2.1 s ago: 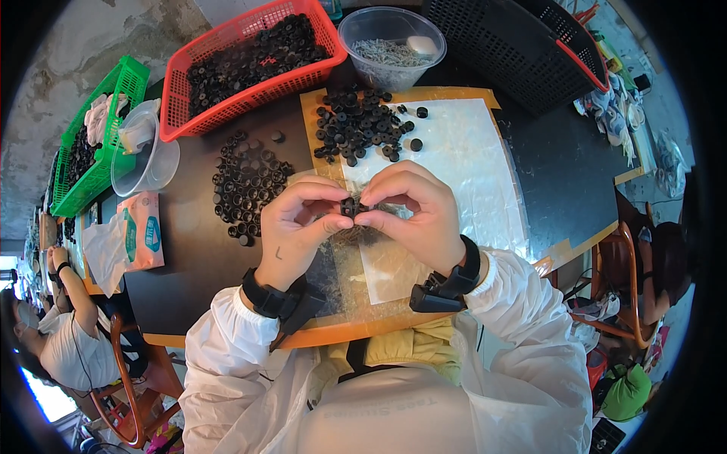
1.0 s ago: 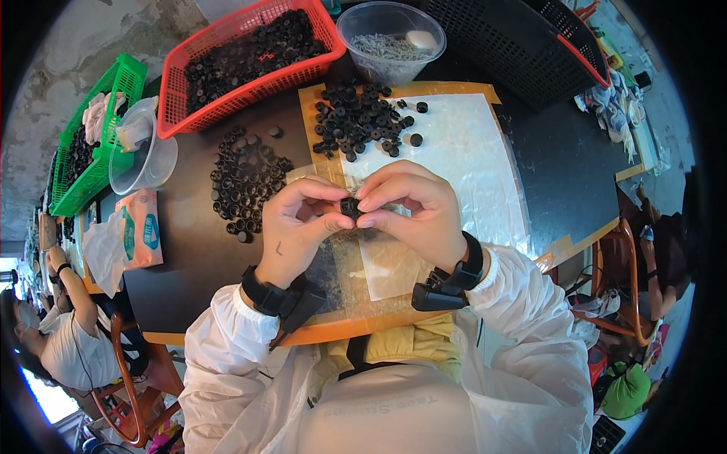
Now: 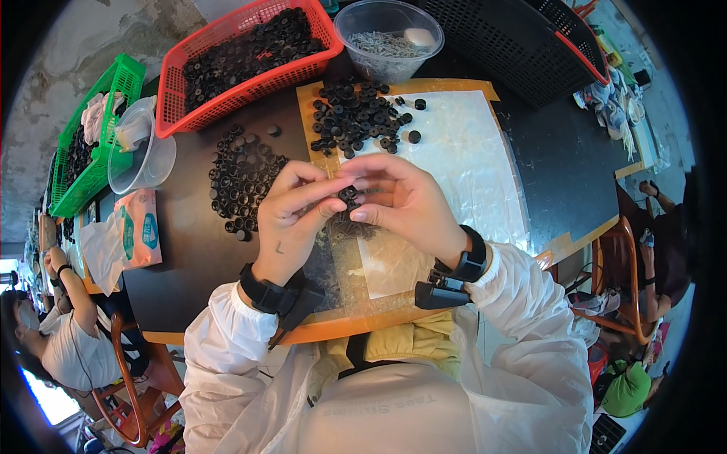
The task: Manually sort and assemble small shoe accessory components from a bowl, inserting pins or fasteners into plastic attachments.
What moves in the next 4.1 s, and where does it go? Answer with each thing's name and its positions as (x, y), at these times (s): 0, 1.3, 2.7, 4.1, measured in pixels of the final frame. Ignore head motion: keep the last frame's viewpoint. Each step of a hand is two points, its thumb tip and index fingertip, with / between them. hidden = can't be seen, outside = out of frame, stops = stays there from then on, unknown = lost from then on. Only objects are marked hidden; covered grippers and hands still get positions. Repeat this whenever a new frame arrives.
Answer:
left hand: (343, 207)/(345, 177) (340, 205)/(341, 191) (282, 172)/(293, 178) (317, 207)/(317, 201)
right hand: (356, 209)/(349, 173) (369, 202)/(346, 181) (486, 112)/(482, 99) (423, 116)/(422, 97)

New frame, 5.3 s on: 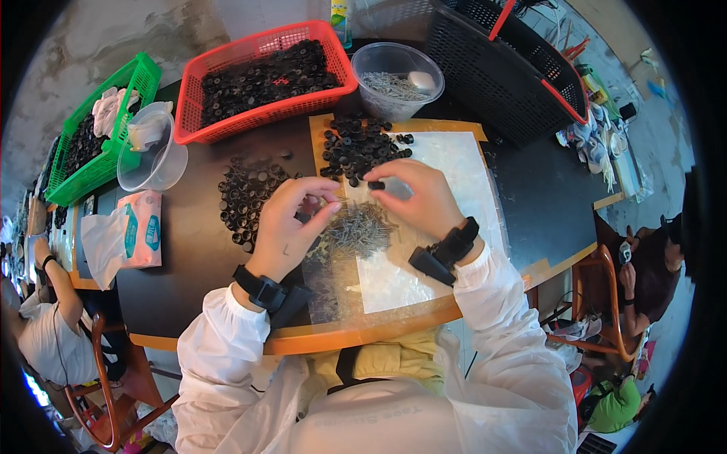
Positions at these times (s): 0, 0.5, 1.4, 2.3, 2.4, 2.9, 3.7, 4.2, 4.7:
small black round plastic cap: (376, 185) (357, 201) (354, 209) (375, 192) (372, 194) (359, 211) (353, 220) (357, 226) (355, 233)
small black round plastic cap: hidden hidden hidden hidden hidden (336, 210) (341, 221) (346, 227) (348, 233)
left hand: (333, 208)/(333, 192) (338, 211)/(344, 190) (342, 210)/(340, 202) (289, 191)/(281, 170) (295, 190)/(286, 169) (341, 224)/(333, 197) (347, 238)/(336, 208) (350, 245)/(336, 216) (354, 248)/(340, 218)
right hand: (375, 197)/(375, 179) (356, 214)/(357, 190) (352, 221)/(359, 202) (377, 193)/(374, 181) (375, 198)/(371, 184) (356, 222)/(361, 205) (355, 228)/(358, 209) (356, 238)/(357, 219) (358, 247)/(351, 225)

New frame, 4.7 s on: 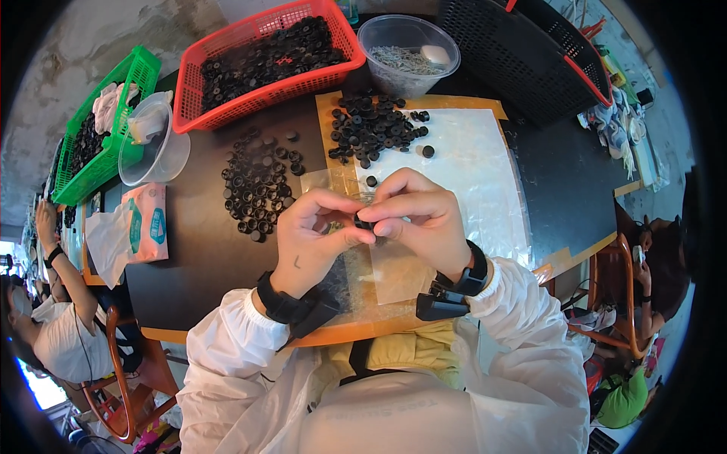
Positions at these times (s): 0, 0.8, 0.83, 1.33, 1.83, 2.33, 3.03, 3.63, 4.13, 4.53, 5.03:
small black round plastic cap: (367, 222) (370, 218) (368, 217) (371, 197) (370, 200) (367, 206) (367, 207) (364, 217) (365, 209) stops
small black round plastic cap: (360, 221) (364, 213) (363, 212) (366, 198) (364, 200) (361, 206) (363, 210) (357, 217) (355, 210) stops
left hand: (367, 237)/(351, 204) (360, 231)/(364, 194) (359, 231)/(365, 194) (354, 215)/(372, 180) (377, 229)/(364, 164) (365, 218)/(360, 183) (374, 223)/(363, 186) (364, 229)/(363, 200) (360, 220)/(352, 197) stops
right hand: (371, 237)/(362, 213) (368, 227)/(362, 181) (367, 228)/(360, 181) (371, 215)/(362, 158) (377, 210)/(358, 188) (375, 211)/(355, 196) (373, 215)/(360, 195) (370, 228)/(361, 189) (374, 218)/(365, 198) stops

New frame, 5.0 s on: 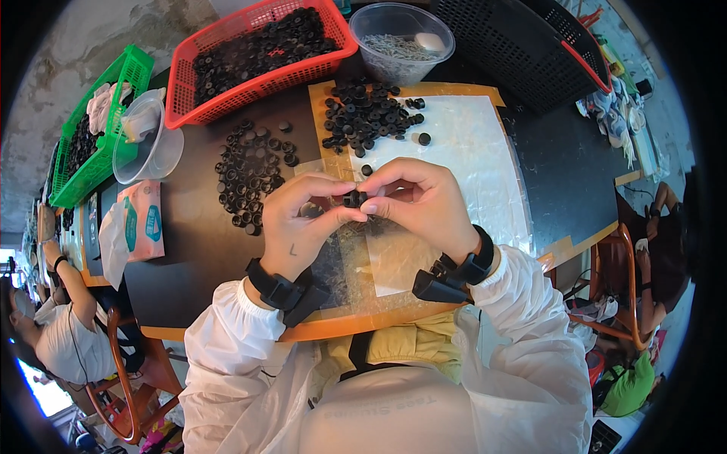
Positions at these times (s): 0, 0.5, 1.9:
small black round plastic cap: (360, 199) (362, 206) (391, 163)
small black round plastic cap: (350, 200) (355, 206) (383, 166)
left hand: (359, 214)/(349, 186) (364, 219)/(358, 193) (368, 208)/(352, 157)
right hand: (367, 206)/(360, 189) (365, 217)/(356, 191) (389, 178)/(375, 163)

